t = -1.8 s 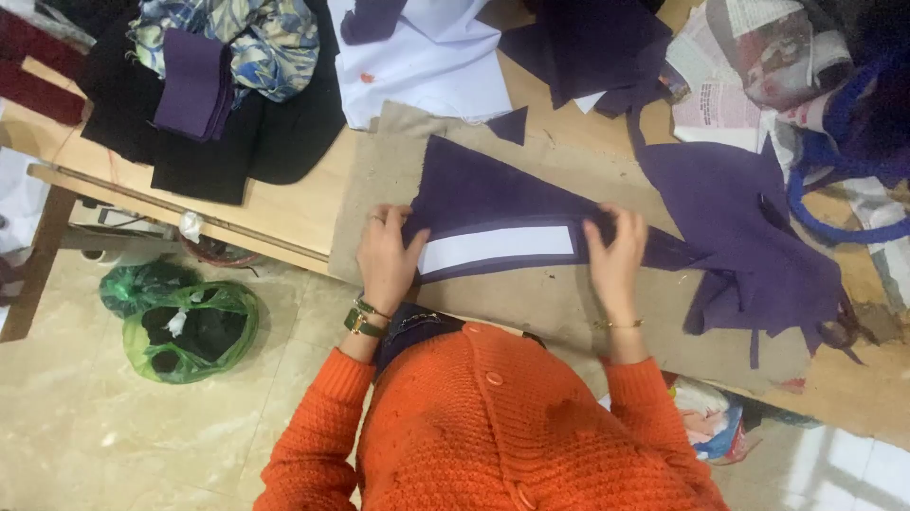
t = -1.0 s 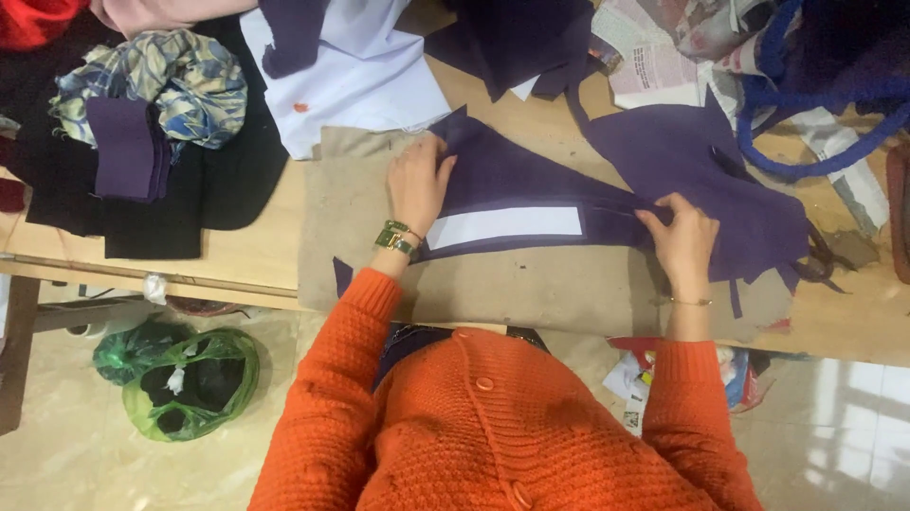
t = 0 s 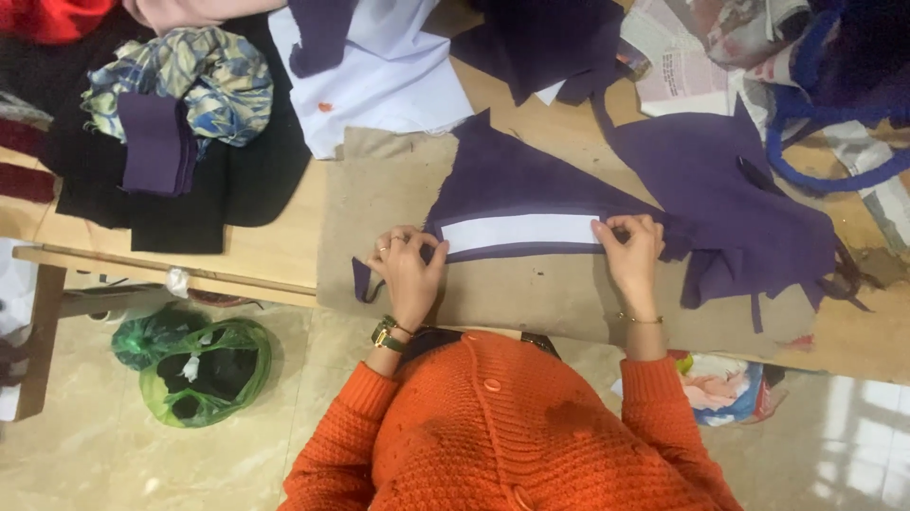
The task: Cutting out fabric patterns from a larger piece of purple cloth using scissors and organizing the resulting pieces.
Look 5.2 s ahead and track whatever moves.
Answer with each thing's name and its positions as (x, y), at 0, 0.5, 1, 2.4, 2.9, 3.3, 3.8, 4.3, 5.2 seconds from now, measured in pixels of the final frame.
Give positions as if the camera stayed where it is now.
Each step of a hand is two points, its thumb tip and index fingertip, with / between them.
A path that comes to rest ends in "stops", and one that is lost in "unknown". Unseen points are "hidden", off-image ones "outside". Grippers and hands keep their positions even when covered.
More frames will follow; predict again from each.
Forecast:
large tailor's scissors: (845, 270) (845, 270) (854, 265) (632, 271) (456, 366) (449, 332) (466, 343) (607, 353) (612, 317)
large purple cloth: (675, 213) (692, 208) (710, 207) (636, 229) (616, 211) (623, 210) (635, 206) (723, 179) (723, 179)
left hand: (447, 243)/(435, 249) (444, 247)/(428, 236) (600, 281)/(602, 229) (404, 275)/(407, 263) (403, 265)/(404, 259) (408, 272)/(403, 258) (398, 261)/(399, 254) (528, 272)/(532, 231) (553, 273)/(558, 227)
right hand: (592, 224)/(605, 228) (600, 227)/(614, 224) (858, 275)/(869, 250) (619, 315)/(619, 274) (472, 384)/(441, 358) (444, 331)/(439, 311) (453, 365)/(449, 363) (633, 355)/(584, 350) (618, 308)/(598, 336)

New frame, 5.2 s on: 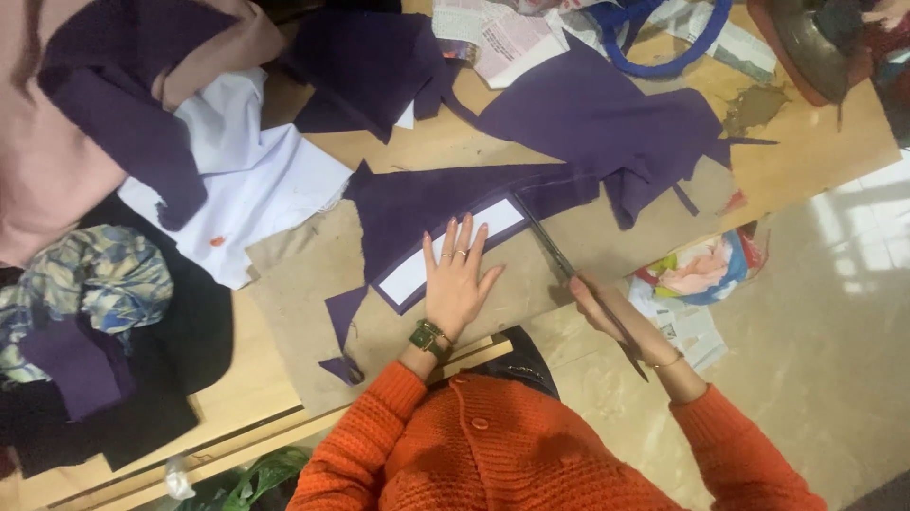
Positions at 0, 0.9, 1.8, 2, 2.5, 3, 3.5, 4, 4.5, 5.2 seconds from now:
large tailor's scissors: (572, 277) (602, 165) (590, 145) (586, 145) (573, 149) (565, 148) (551, 154) (538, 146) (531, 143) (524, 160)
left hand: (504, 266)/(486, 224) (511, 244)/(470, 223) (545, 220)/(508, 194) (542, 219)/(505, 194) (527, 222)/(487, 201) (489, 233)/(444, 224) (487, 235)/(444, 225) (485, 231)/(439, 223) (484, 234)/(438, 224) (463, 247)/(419, 245)
right hand: (570, 268)/(570, 299) (622, 158)/(592, 176) (611, 135)/(616, 156) (606, 134)/(598, 155) (593, 140)/(572, 162) (578, 142)/(568, 153) (560, 149)/(576, 157) (554, 113)/(537, 121) (545, 101)/(529, 134) (530, 158)/(537, 163)

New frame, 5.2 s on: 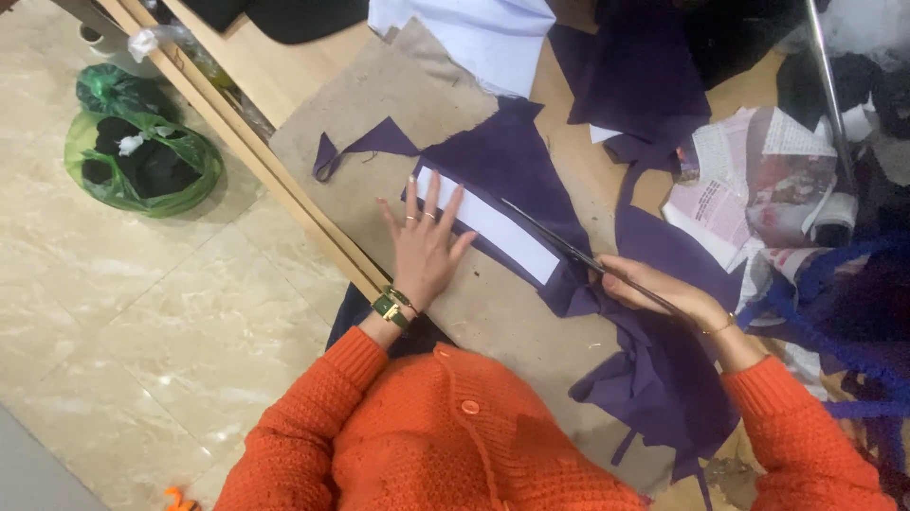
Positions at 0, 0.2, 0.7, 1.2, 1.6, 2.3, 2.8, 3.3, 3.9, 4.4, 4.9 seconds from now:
large tailor's scissors: (590, 263) (579, 251) (568, 243) (542, 225) (519, 209) (524, 179) (574, 184) (737, 303) (594, 324) (584, 314) (584, 314)
large purple cloth: (661, 341) (661, 341) (661, 341) (661, 341) (661, 341) (619, 322) (641, 299) (654, 299) (659, 333) stops
purple collar piece with white interfacing: (488, 221) (485, 221) (485, 222) (484, 223) (482, 222) (487, 224) (494, 232) (485, 221) (485, 221) (462, 166) (416, 176)
curved purple scrap with pointed ends: (367, 142) (367, 142) (367, 142) (367, 142) (367, 142) (408, 127) (468, 82) (468, 82) (545, 192) stops
left hand: (480, 232)/(465, 188) (469, 226)/(453, 182) (468, 226)/(448, 181) (467, 225)/(437, 180) (467, 224)/(436, 179) (467, 223)/(436, 178) (468, 211)/(469, 180) (481, 215)/(492, 186) (515, 245)/(529, 242) (476, 124)/(491, 109) (389, 102)/(392, 74)
right hand: (596, 265)/(591, 278) (586, 256)/(579, 268) (576, 249)/(577, 267) (556, 231)/(540, 222) (527, 216)/(541, 231) (539, 197)/(541, 209) (553, 208)/(579, 203) (694, 317)/(722, 329) (565, 340)/(619, 337) (421, 226)/(441, 212) (435, 231)/(468, 223)

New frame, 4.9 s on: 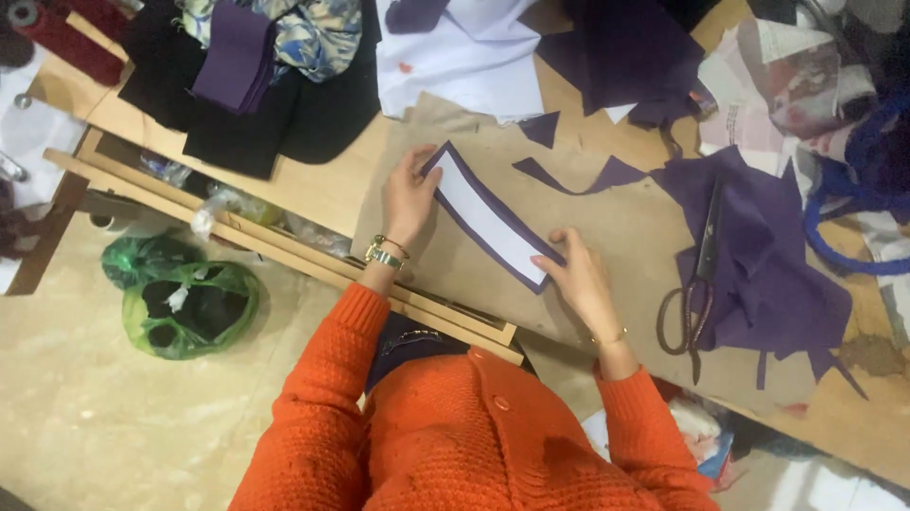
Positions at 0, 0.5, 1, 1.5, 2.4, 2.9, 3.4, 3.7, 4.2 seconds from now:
large tailor's scissors: (701, 277) (703, 274) (715, 280) (675, 312) (671, 317) (643, 308) (628, 300) (616, 297) (588, 278)
left hand: (439, 169)/(432, 145) (504, 264)/(481, 223) (489, 220)/(458, 196) (541, 248)/(504, 208) (537, 254)/(506, 215) (536, 255)/(506, 215) (529, 254)/(504, 216) (528, 251)/(503, 215) (479, 191)/(460, 157)
right hand: (528, 260)/(550, 239) (676, 307)/(701, 285) (698, 323)/(725, 300) (717, 325)/(674, 329) (679, 315)/(648, 336) (652, 317)/(622, 293) (638, 309)/(617, 290) (622, 298)/(601, 289) (594, 289)/(578, 279)

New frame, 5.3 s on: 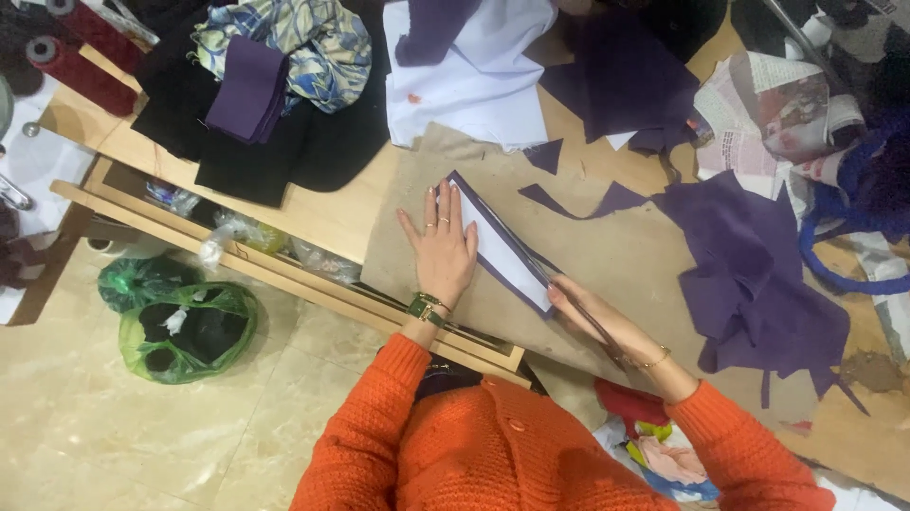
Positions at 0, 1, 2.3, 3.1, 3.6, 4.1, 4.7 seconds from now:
large tailor's scissors: (540, 273) (519, 252) (632, 258) stops
purple collar piece with white interfacing: (495, 250) (490, 248) (495, 249) (484, 242) (493, 247) (494, 247) (522, 279)
left hand: (474, 221)/(458, 188) (467, 220)/(448, 183) (335, 117)/(332, 115) (528, 317)/(539, 278) (456, 219)/(438, 190) (453, 195)/(445, 187) (500, 272)/(503, 237)
right hand: (552, 286)/(545, 286) (507, 260)/(510, 266) (585, 290)/(601, 270) (580, 286)/(586, 270) (526, 293)/(530, 285) (474, 274)/(477, 244) (578, 286)/(584, 271)

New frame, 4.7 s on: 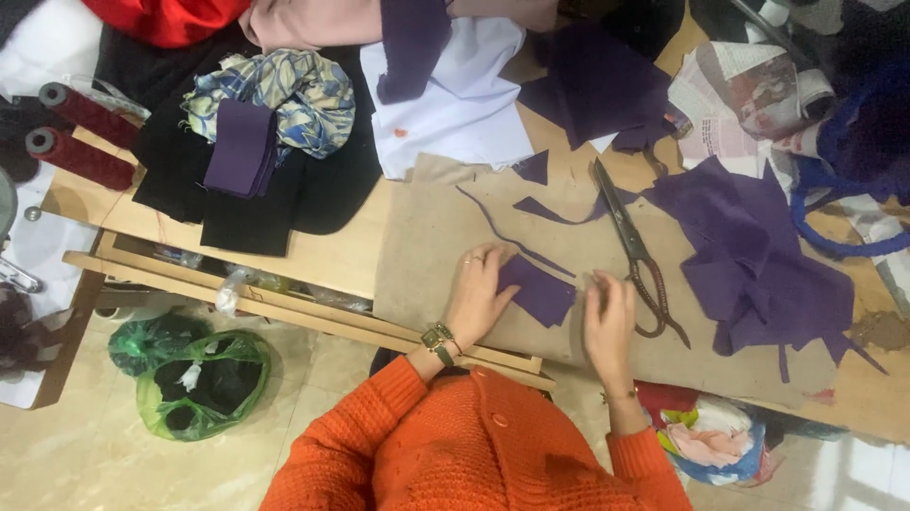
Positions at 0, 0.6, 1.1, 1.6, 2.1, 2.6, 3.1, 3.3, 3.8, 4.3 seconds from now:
large tailor's scissors: (634, 248) (634, 248) (634, 248) (634, 248) (634, 248) (632, 252) (705, 306) (698, 307) (689, 273) (730, 133)
large purple cloth: (754, 258) (754, 258) (754, 258) (785, 257) (773, 257) (764, 256) (760, 252) (769, 249) (782, 248) (771, 267)
purple collar piece with white interfacing: (535, 288) (240, 118) (235, 145) (235, 145) (235, 145) (235, 145) (235, 145) (235, 145) (235, 145) hidden
curved purple scrap with pointed ends: (572, 219) (564, 216) (544, 175) (768, 229) (692, 241) (598, 214) (588, 217) (591, 219) (548, 155) (564, 140)
thin purple fabric trimming: (509, 238) (499, 216) (499, 198) hidden hidden hidden hidden hidden hidden hidden
left hand: (514, 285)/(513, 251) (240, 150)/(173, 131) (503, 291)/(495, 251) (538, 284)/(529, 245) (655, 251)/(662, 224) (585, 210)/(586, 205) (581, 213)/(580, 208) (585, 212)/(585, 209) (562, 167)/(547, 146) (678, 194)/(673, 163)
right hand: (592, 288)/(596, 272) (544, 238)/(544, 211) (531, 180)/(539, 160) (762, 211)/(777, 200) (722, 243)/(733, 219) (658, 322)/(664, 283) (731, 325)/(697, 323) (738, 305)/(695, 343) (696, 297)/(689, 273) (738, 157)/(761, 128)

